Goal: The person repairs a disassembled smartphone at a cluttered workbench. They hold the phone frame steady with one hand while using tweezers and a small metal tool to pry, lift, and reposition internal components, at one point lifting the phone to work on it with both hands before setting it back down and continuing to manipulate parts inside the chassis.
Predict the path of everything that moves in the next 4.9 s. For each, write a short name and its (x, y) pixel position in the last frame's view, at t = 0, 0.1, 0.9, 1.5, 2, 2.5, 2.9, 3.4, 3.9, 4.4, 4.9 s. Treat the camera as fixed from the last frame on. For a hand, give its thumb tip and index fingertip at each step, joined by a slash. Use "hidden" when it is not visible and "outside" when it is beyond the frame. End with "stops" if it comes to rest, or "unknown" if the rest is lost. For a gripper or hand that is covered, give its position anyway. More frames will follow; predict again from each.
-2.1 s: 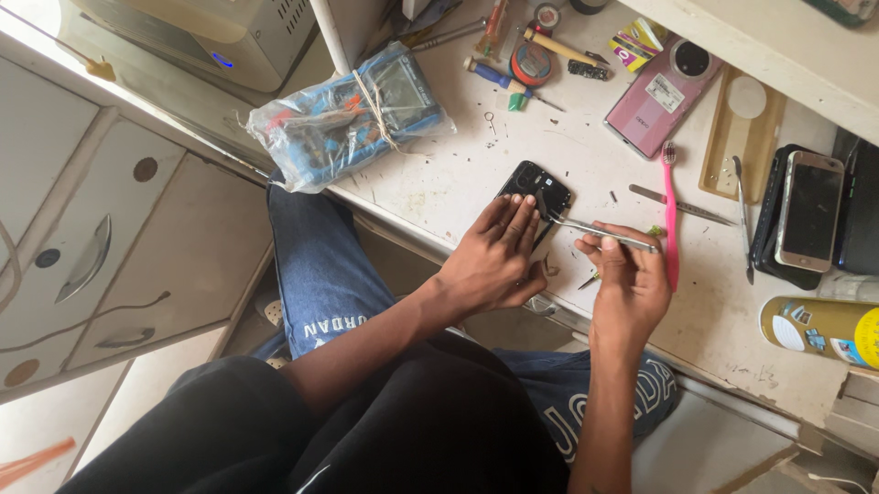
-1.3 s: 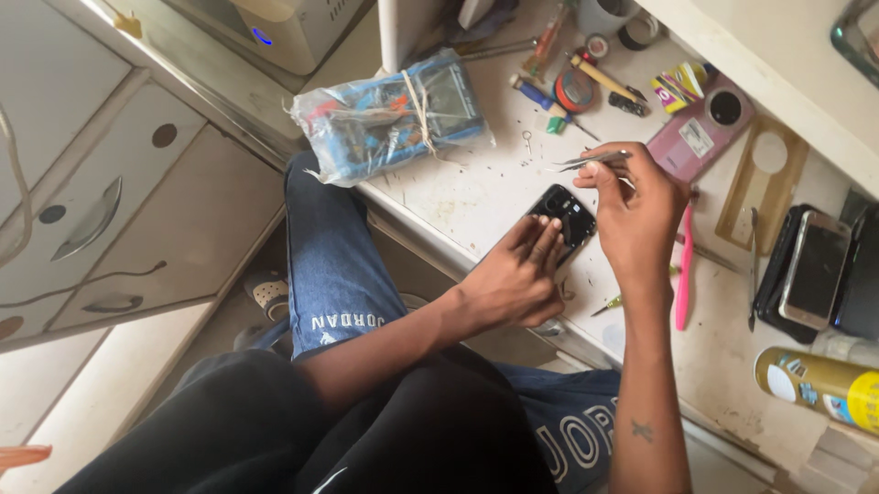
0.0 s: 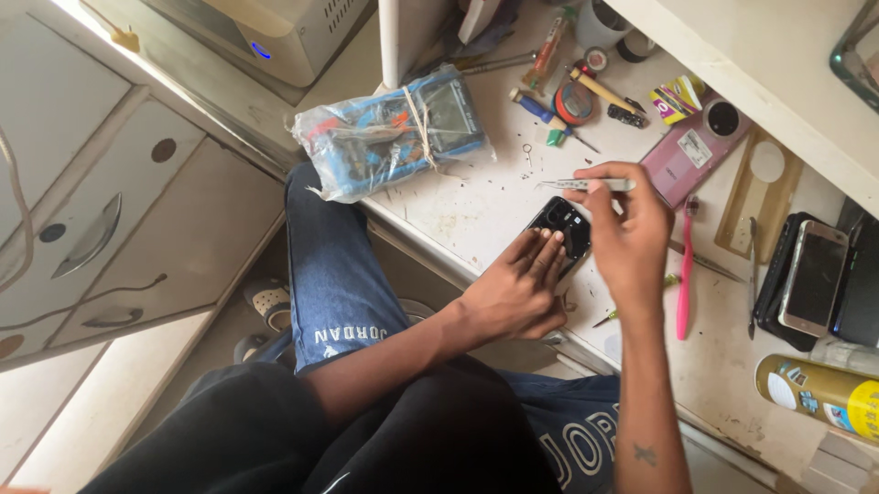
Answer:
curved metal tweezers: (588, 185) (580, 186) (584, 171) (582, 173) (580, 171) (580, 168) (579, 165) (619, 186) (641, 226) (625, 238) (582, 170)
right hand: (597, 183)/(591, 174) (582, 189)/(576, 180) (572, 178)/(571, 164) (572, 179)/(572, 163) (571, 178)/(572, 164) (570, 172)/(569, 164) (568, 168)/(566, 158) (609, 191)/(615, 179) (625, 230)/(631, 219) (614, 245)/(616, 227) (577, 174)/(569, 157)

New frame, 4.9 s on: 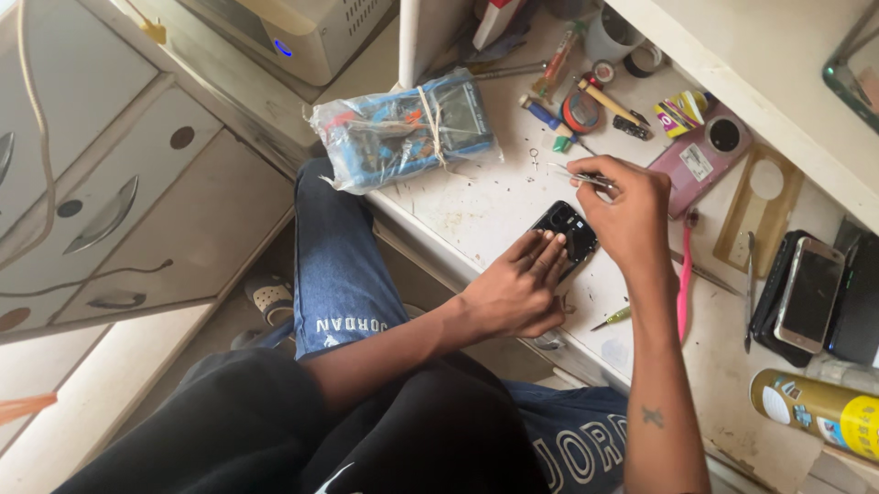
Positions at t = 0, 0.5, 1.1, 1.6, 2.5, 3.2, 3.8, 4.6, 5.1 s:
curved metal tweezers: (586, 178) (569, 163) (563, 149) (617, 213) (592, 259) (597, 271) (589, 273) (581, 273) (581, 272)
black disassembled phone frame: (554, 242) (555, 242) (551, 241) (538, 241) (527, 234) (512, 248) (512, 250) stops
left hand: (553, 308)/(555, 247) (557, 311)/(557, 249) (553, 312)/(553, 247) (535, 306)/(541, 242) (523, 283)/(535, 234) (486, 209)/(474, 210) (542, 228)/(489, 216) (537, 230)/(528, 206) (540, 231)/(519, 223)
right hand: (582, 182)/(574, 165) (567, 171)/(560, 154) (572, 148)/(559, 144) (613, 218)/(615, 206) (589, 267)/(592, 257) (592, 277)/(596, 269) (587, 280)/(592, 272) (575, 275)/(582, 267) (576, 276)/(579, 266)

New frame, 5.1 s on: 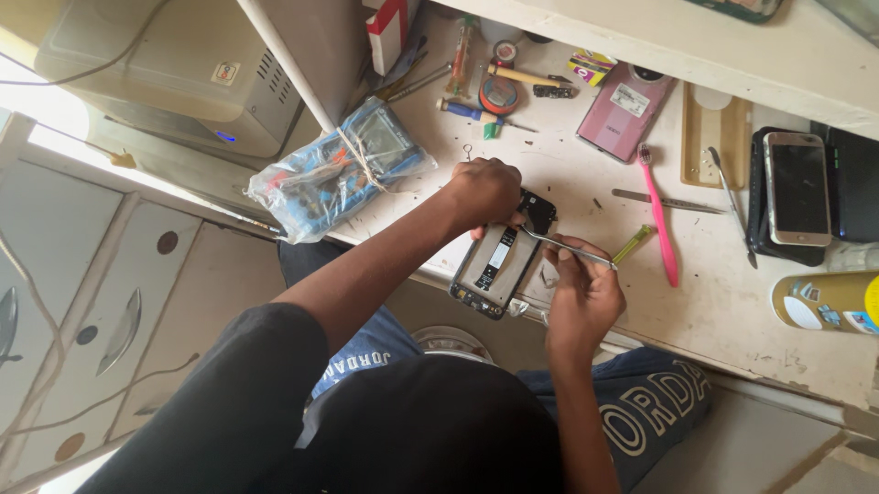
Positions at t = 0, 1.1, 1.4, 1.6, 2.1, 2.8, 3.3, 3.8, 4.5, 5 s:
curved metal tweezers: (569, 247) (561, 249) (566, 250) (567, 251) (566, 251) (567, 250) (588, 241) (526, 155) (509, 137) (521, 135)
left hand: (521, 221)/(499, 221) (519, 222)/(498, 215) (522, 223)/(497, 214) (519, 223)/(495, 215) (518, 222)/(493, 212) (519, 222)/(495, 210) (525, 219)/(482, 211) (529, 217)/(487, 225) (521, 219)/(474, 226) (524, 219)/(475, 228)
right hand: (565, 252)/(565, 242) (555, 255)/(559, 240) (560, 255)/(561, 242) (561, 254)/(563, 241) (562, 255)/(563, 242) (561, 254)/(564, 239) (578, 241)/(581, 229) (523, 164)/(522, 153) (497, 141)/(509, 145) (507, 130)/(513, 134)

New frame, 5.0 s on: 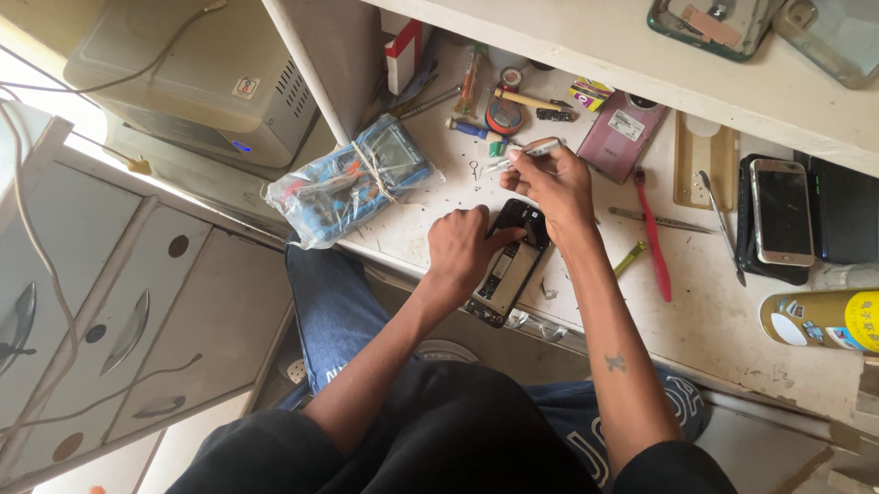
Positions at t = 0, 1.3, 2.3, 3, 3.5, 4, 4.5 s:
curved metal tweezers: (523, 154) (525, 171) (523, 167) (522, 175) (518, 181) (518, 195) (528, 188)
right hand: (511, 149)/(516, 153) (517, 171)/(521, 165) (520, 168)/(522, 162) (507, 175)/(516, 178) (506, 179)/(515, 186) (508, 192)/(518, 197) (521, 186)/(521, 178)

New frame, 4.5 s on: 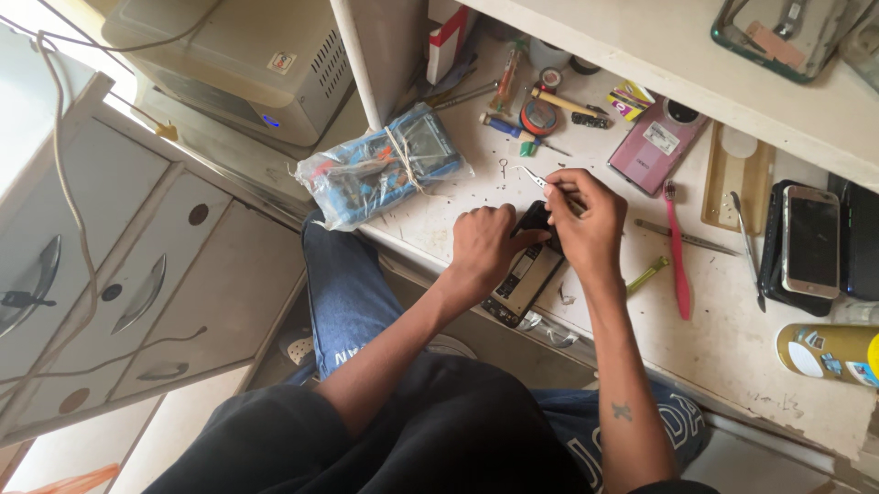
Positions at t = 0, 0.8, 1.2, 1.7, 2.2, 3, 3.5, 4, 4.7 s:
curved metal tweezers: (552, 189) (562, 182) (529, 173) (518, 178) (510, 172) (509, 160) (611, 223) (593, 187) (585, 183)
black disassembled phone frame: (526, 268) (532, 267) (533, 267) (533, 267) (531, 266) (519, 263) (521, 261) (520, 251) (520, 251)
left hand: (548, 234)/(502, 239) (550, 236)/(507, 241) (553, 235)/(508, 241) (551, 235)/(507, 239) (549, 234)/(505, 241) (539, 234)/(493, 237) (539, 231)/(493, 235) (537, 222)/(493, 223) (535, 223)/(493, 222)
right hand: (545, 187)/(546, 179) (556, 186)/(548, 177) (529, 179)/(525, 169) (523, 181)/(513, 170) (514, 175)/(503, 169) (513, 160)/(506, 157) (604, 224)/(601, 218) (587, 179)/(585, 174) (573, 178)/(570, 173)

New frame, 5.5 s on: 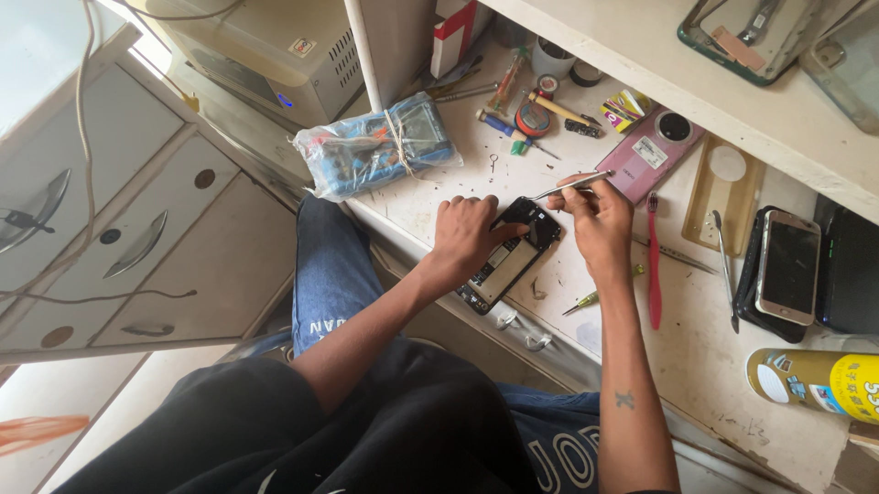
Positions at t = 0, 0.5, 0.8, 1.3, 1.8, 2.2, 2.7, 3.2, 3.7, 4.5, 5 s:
curved metal tweezers: (573, 185) (574, 179) (586, 179) (572, 185) (567, 182) (565, 182) (580, 176) (544, 160) (528, 160) (562, 156) (626, 229)
right hand: (565, 181)/(560, 178) (567, 178)/(562, 174) (578, 179)/(574, 171) (562, 181)/(557, 177) (560, 179)/(555, 174) (554, 180)/(550, 172) (572, 176)/(569, 169) (532, 161)/(531, 154) (518, 165)/(519, 159) (551, 153)/(551, 146) (623, 235)/(622, 226)

